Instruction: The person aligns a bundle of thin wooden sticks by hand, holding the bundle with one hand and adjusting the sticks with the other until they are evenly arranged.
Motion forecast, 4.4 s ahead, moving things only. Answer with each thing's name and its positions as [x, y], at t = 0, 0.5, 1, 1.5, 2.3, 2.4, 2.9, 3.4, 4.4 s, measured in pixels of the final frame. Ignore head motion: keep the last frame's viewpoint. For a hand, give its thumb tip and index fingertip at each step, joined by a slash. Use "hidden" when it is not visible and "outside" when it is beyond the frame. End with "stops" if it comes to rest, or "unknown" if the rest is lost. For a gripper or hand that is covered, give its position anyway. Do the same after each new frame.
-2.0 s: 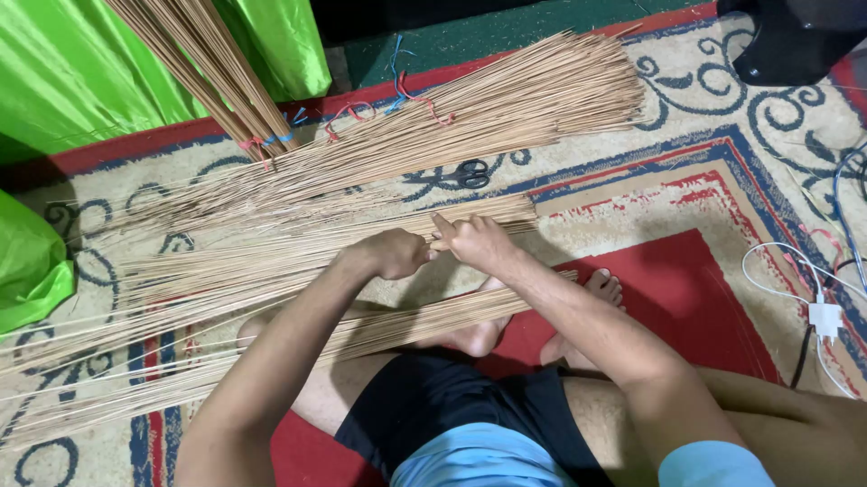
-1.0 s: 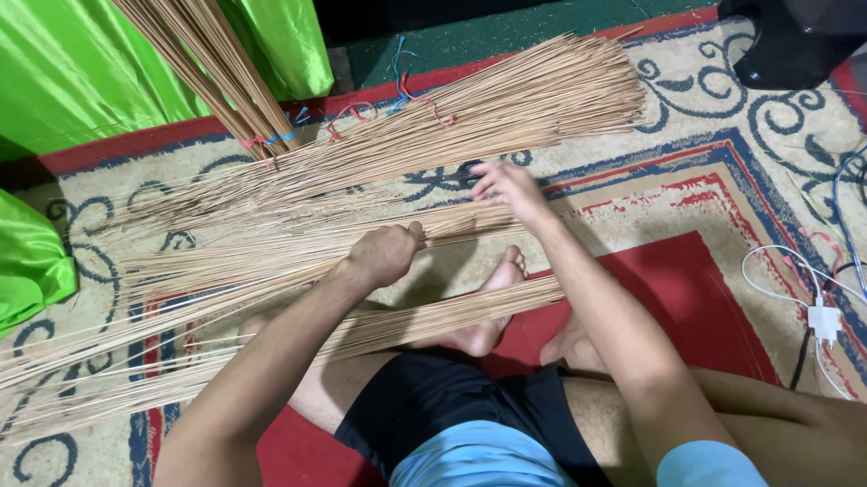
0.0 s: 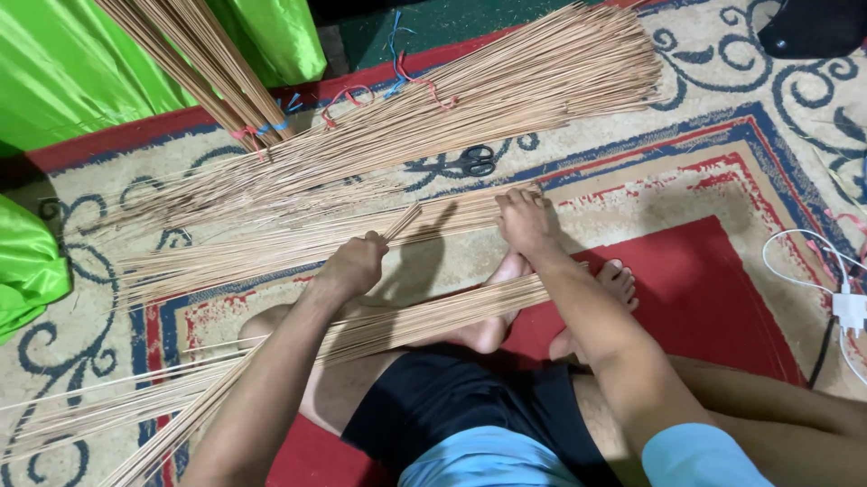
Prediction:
small bundle of thin wooden sticks: [251, 358] [257, 352] [255, 352] [267, 331] [258, 281] [257, 279] [202, 353] [300, 344] [329, 328]
single thin wooden stick: hidden hidden hidden hidden [394, 232] [394, 232] [356, 282] [373, 290] [410, 250]
left hand: [385, 251]/[373, 252] [378, 278]/[371, 273] [387, 279]/[381, 270] [391, 267]/[387, 259] [392, 215]/[387, 204] [397, 200]/[384, 194] [408, 220]/[402, 230] [423, 259]/[415, 273] [406, 242]/[408, 257]
right hand: [498, 223]/[504, 207] [499, 218]/[495, 216] [500, 217]/[496, 214] [503, 221]/[499, 211] [506, 202]/[499, 209] [507, 196]/[499, 202] [473, 224]/[466, 233] [461, 243]/[455, 252] [469, 190]/[484, 165]

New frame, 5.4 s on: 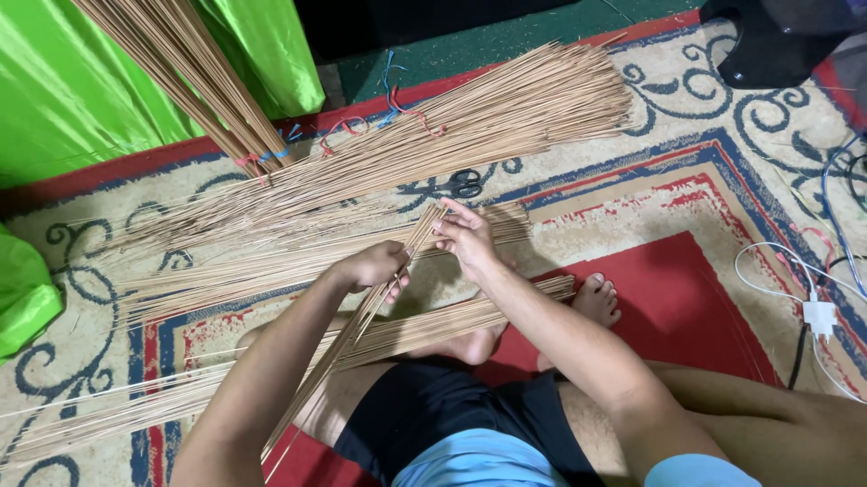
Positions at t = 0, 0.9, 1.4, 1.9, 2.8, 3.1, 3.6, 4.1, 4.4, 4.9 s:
small bundle of thin wooden sticks: [339, 345] [347, 349] [349, 344] [232, 333] [257, 278] [254, 270] [250, 276] [259, 273] [257, 282] [252, 283]
left hand: [406, 256]/[413, 267] [418, 252]/[417, 267] [417, 245]/[418, 257] [412, 248]/[397, 257] [430, 262]/[412, 254] [426, 266]/[412, 259] [440, 258]/[419, 252] [434, 258]/[423, 251] [444, 259]/[423, 259] [441, 256]/[422, 249]
right hand: [434, 224]/[444, 201] [433, 225]/[439, 201] [434, 224]/[440, 201] [465, 195]/[455, 187] [520, 160]/[467, 183] [450, 243]/[450, 211] [450, 256]/[448, 244] [449, 253]/[456, 251] [456, 247]/[457, 244] [465, 248]/[470, 243]

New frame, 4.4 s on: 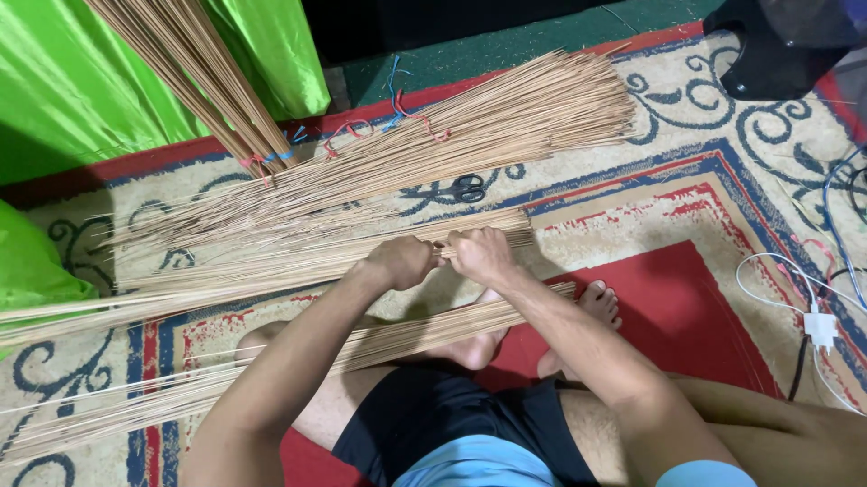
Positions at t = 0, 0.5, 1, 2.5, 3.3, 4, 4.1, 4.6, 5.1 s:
small bundle of thin wooden sticks: [257, 284] [253, 284] [251, 285] [251, 307] [247, 304] [243, 287] [240, 308] [242, 316] [293, 331]
single thin wooden stick: hidden hidden hidden hidden hidden [395, 249] [373, 275] [407, 266] [414, 250]
left hand: [444, 264]/[424, 264] [442, 262]/[423, 254] [432, 257]/[412, 253] [402, 268]/[383, 269] [403, 263]/[384, 265] [403, 213]/[381, 222] [407, 241]/[390, 251] [424, 255]/[405, 270] [408, 235]/[400, 261]
right hand: [457, 253]/[458, 249] [466, 254]/[471, 249] [536, 166]/[496, 186] [501, 243]/[502, 237] [509, 245]/[509, 249] [491, 230]/[482, 229] [474, 242]/[463, 241] [458, 253]/[446, 252] [467, 208]/[468, 194]

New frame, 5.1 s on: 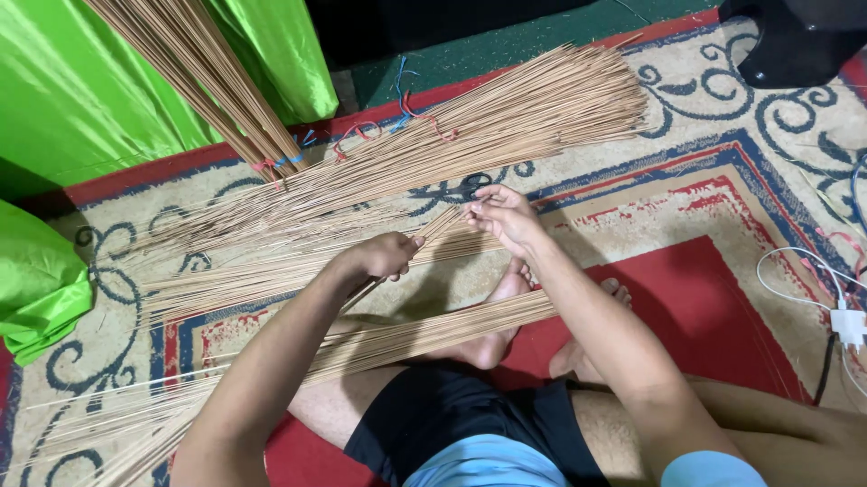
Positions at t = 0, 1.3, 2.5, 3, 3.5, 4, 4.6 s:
small bundle of thin wooden sticks: [305, 331] [361, 339] [370, 328] [368, 333] [279, 339] [256, 281] [266, 273]
left hand: [416, 235]/[409, 261] [428, 247]/[426, 268] [429, 241]/[430, 263] [429, 241]/[428, 264] [427, 244]/[415, 267] [426, 255]/[404, 251] [435, 251]/[414, 250]
right hand: [475, 207]/[475, 193] [449, 218]/[457, 207] [451, 215]/[460, 204] [450, 215]/[459, 205] [509, 168]/[478, 185] [550, 160]/[500, 167] [533, 157]/[486, 167]

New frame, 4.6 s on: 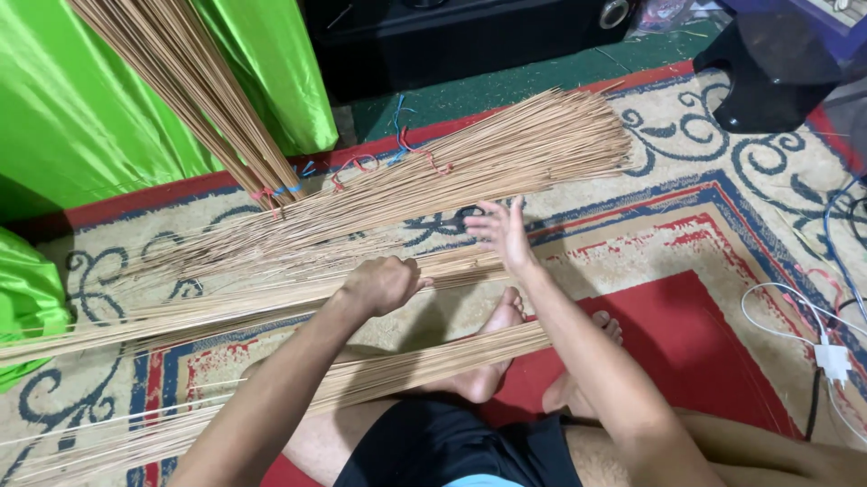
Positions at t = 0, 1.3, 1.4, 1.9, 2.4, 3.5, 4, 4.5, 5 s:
small bundle of thin wooden sticks: [257, 303] [250, 310] [251, 302] [247, 331] [250, 331] [252, 321] [242, 312] stops
left hand: [427, 283]/[407, 281] [418, 282]/[416, 280] [429, 284]/[414, 277] [414, 283]/[401, 282] [423, 292]/[409, 292] [396, 285]/[389, 287] [387, 272]/[384, 273] [399, 262]/[393, 262] [396, 239]/[391, 243]
right hand: [524, 193]/[479, 201] [458, 275]/[460, 271] [458, 270]/[459, 268] [462, 241]/[458, 224] [521, 193]/[474, 211] [486, 270]/[487, 272] [499, 274]/[502, 279] [492, 263]/[488, 264] [477, 252]/[474, 254]

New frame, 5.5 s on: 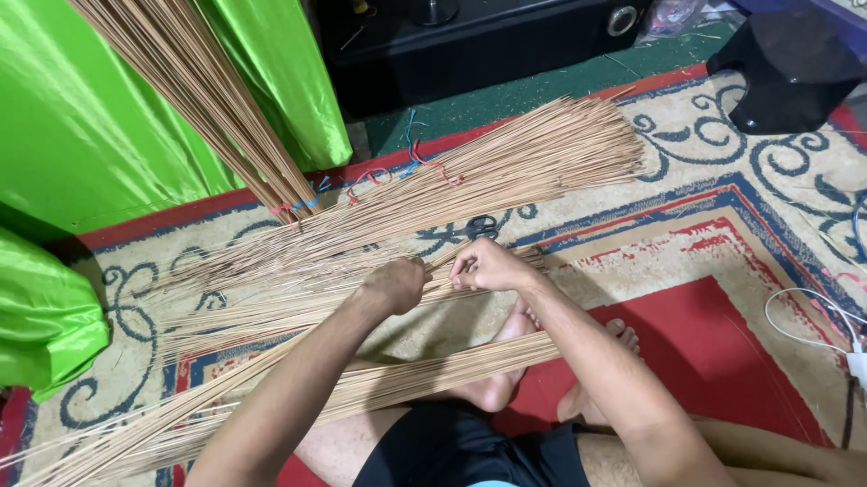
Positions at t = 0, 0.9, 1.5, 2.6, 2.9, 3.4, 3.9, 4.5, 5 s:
small bundle of thin wooden sticks: [271, 358] [329, 345] [357, 347] [361, 349] [357, 348] [269, 362] [275, 352] [265, 319] [264, 326]
single thin wooden stick: [427, 291] [429, 272] [432, 279] hidden hidden hidden hidden hidden hidden
left hand: [428, 277]/[414, 276] [428, 283]/[414, 293] [426, 274]/[422, 293] [436, 267]/[435, 287] [432, 268]/[433, 286] [434, 300]/[419, 310] [458, 305]/[441, 310] [443, 306]/[423, 298] [432, 321]/[413, 321]
right hand: [456, 283]/[448, 279] [480, 244]/[481, 232] [477, 240]/[485, 219] [458, 247]/[470, 227] [457, 246]/[471, 226] [511, 211]/[478, 226] [507, 215]/[459, 237] [462, 291]/[459, 255] [453, 305]/[461, 299]

